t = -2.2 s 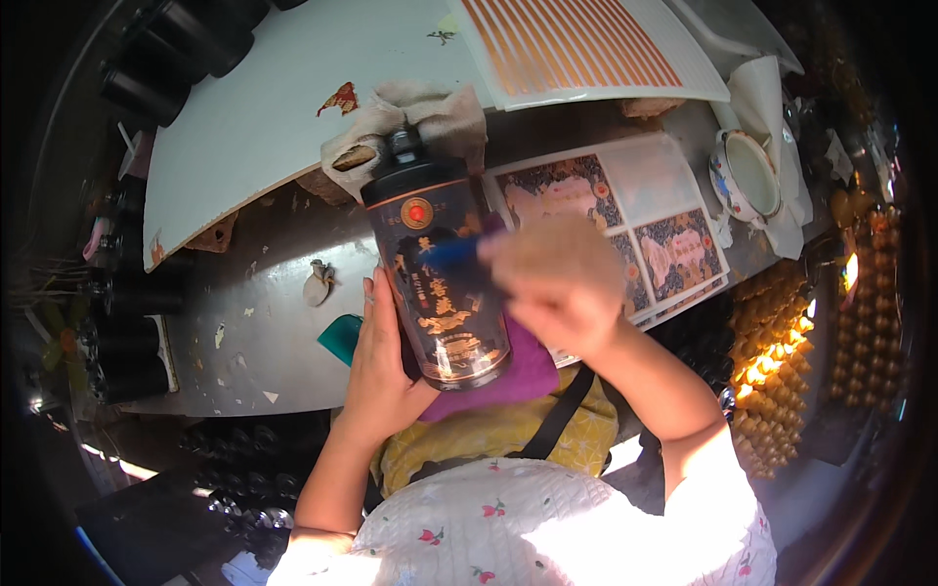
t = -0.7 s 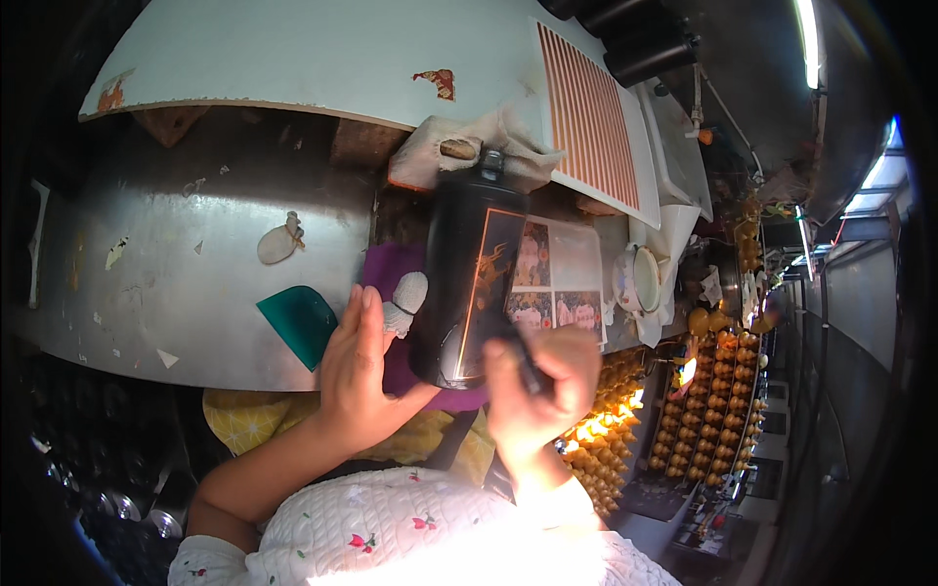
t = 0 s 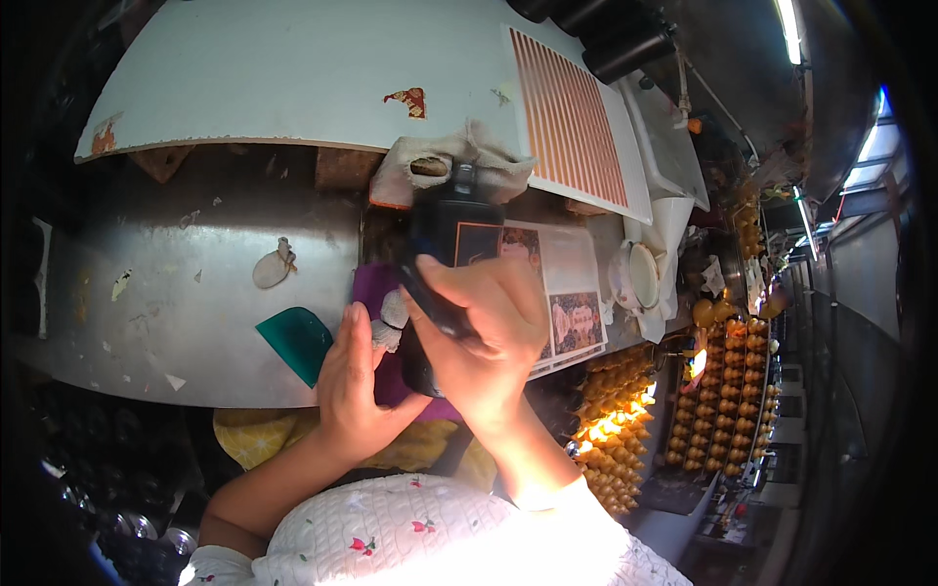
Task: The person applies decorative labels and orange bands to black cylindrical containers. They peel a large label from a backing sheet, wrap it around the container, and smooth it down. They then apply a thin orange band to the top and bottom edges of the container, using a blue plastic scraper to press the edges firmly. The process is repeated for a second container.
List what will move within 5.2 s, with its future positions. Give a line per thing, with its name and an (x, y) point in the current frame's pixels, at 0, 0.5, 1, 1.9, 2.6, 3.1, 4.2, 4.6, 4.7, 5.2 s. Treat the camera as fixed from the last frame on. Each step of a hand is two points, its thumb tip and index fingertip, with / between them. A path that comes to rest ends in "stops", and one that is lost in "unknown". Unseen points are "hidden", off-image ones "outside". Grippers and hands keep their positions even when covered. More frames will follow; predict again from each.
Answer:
black bottle with decorative label: (451, 264) (443, 291) (434, 292) (415, 290) (405, 287) (398, 289) (441, 293) stops
blue plastic scraper: (434, 305) (461, 272) (447, 336) (507, 408) (583, 221) (589, 223) (614, 303) (582, 300) stops
thin orange band: (614, 138) (614, 138) (614, 138) (614, 138) (614, 145) (616, 154) (557, 234) (511, 213) (506, 211) (503, 214)
left hand: (426, 386)/(356, 305) (427, 386)/(338, 297) (398, 385)/(379, 296) (414, 402)/(351, 267) (401, 392)/(328, 263) (402, 397)/(330, 268) (416, 270)/(386, 269) (379, 209)/(369, 223) stops
right hand: (428, 288)/(439, 273) (461, 294)/(472, 271) (472, 358)/(487, 348) (510, 416)/(516, 393) (616, 193)/(611, 205) (622, 200)/(610, 209) (649, 216)/(618, 236) (610, 229)/(591, 235) (611, 232)/(592, 234) (613, 239)/(597, 246)

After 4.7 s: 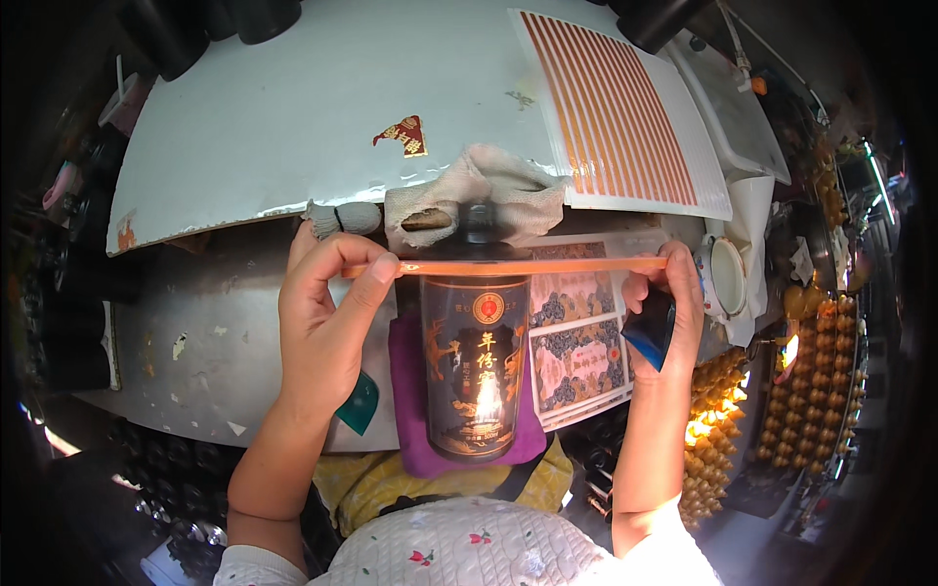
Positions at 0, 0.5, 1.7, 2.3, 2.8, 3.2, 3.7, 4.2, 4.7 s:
black bottle with decorative label: (475, 349) (475, 349) (483, 345) (478, 345) (465, 337) (453, 346) stops
blue plastic scraper: (648, 331) (653, 327) (653, 323) (646, 325) (634, 327) (619, 346) (625, 419) (631, 400) (614, 358)
thin orange band: (525, 267) (508, 257) (524, 274) (523, 273) (543, 261) (585, 259) (590, 280) (637, 264) (597, 247)
left hand: (390, 267)/(387, 278) (401, 267)/(395, 277) (465, 381)/(447, 318) (500, 398)/(413, 281) (525, 422)/(548, 364) (462, 464)/(386, 339) (491, 388)/(393, 261) (491, 390)/(392, 264) (484, 392)/(390, 268)
right hand: (680, 247)/(660, 250) (685, 253)/(667, 261) (686, 251)/(668, 264) (681, 250)/(661, 269) (659, 260)/(649, 265) (611, 266)/(620, 263) (592, 348)/(624, 328) (620, 316)/(630, 310) (614, 269)/(614, 275)

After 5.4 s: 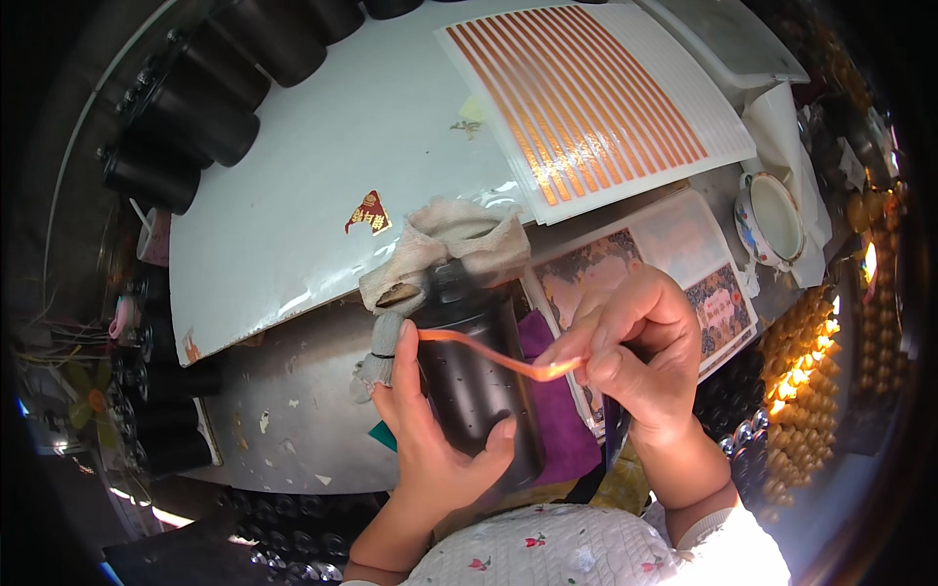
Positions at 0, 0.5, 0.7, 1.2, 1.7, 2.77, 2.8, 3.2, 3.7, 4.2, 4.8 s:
blue plastic scraper: (614, 428) (608, 365) (601, 369) (553, 384) (563, 330) hidden hidden hidden hidden hidden (560, 364)
thin orange band: (488, 353) (498, 319) (503, 312) (469, 321) (454, 328) (461, 327) (461, 327) (448, 333) (453, 330) (448, 332) (468, 321)
left hand: (509, 419)/(399, 333) (507, 423)/(410, 339) (503, 422)/(463, 338) (518, 424)/(415, 343) (500, 432)/(391, 331) (498, 425)/(376, 328) (498, 425)/(377, 328) (492, 426)/(380, 326) (478, 426)/(381, 327) (478, 424)/(381, 337) (509, 415)/(520, 334)
right hand: (585, 351)/(611, 337) (592, 281)/(598, 282) (584, 281)/(583, 278) (520, 303)/(535, 267) (506, 314)/(524, 279) (491, 393)/(469, 335) (492, 394)/(469, 334) (508, 378)/(500, 309) (505, 383)/(483, 335) (513, 372)/(496, 315) (527, 351)/(540, 274)

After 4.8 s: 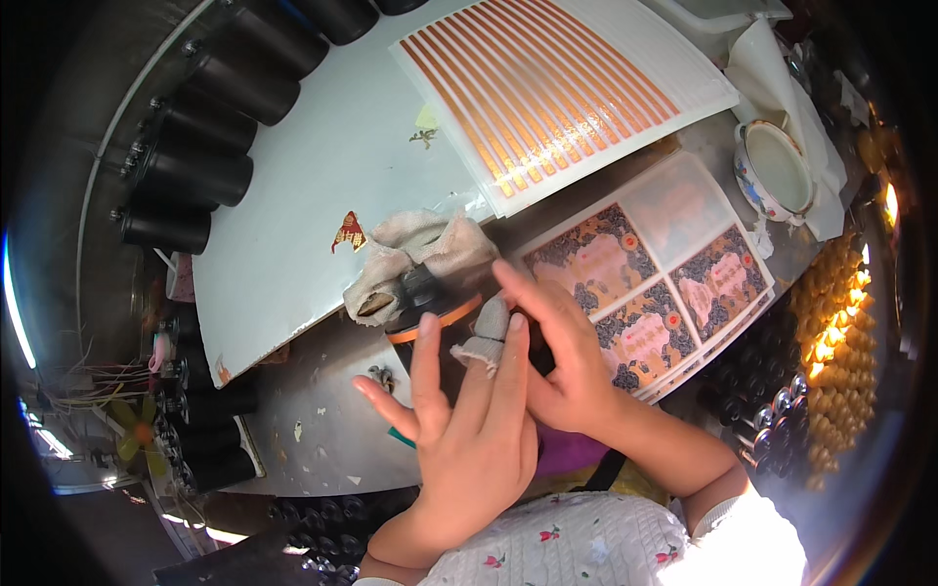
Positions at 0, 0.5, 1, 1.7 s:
blue plastic scraper: (539, 352) (457, 319) (497, 296) (506, 287)
thin orange band: (446, 318) (403, 320) (424, 306) (426, 303)
left hand: (500, 404)/(497, 325) (550, 441)/(471, 378) (526, 475)/(409, 383) (514, 448)/(429, 390)
right hand: (507, 341)/(509, 265) (481, 323)/(471, 273) (500, 303)/(509, 259) (506, 299)/(512, 253)

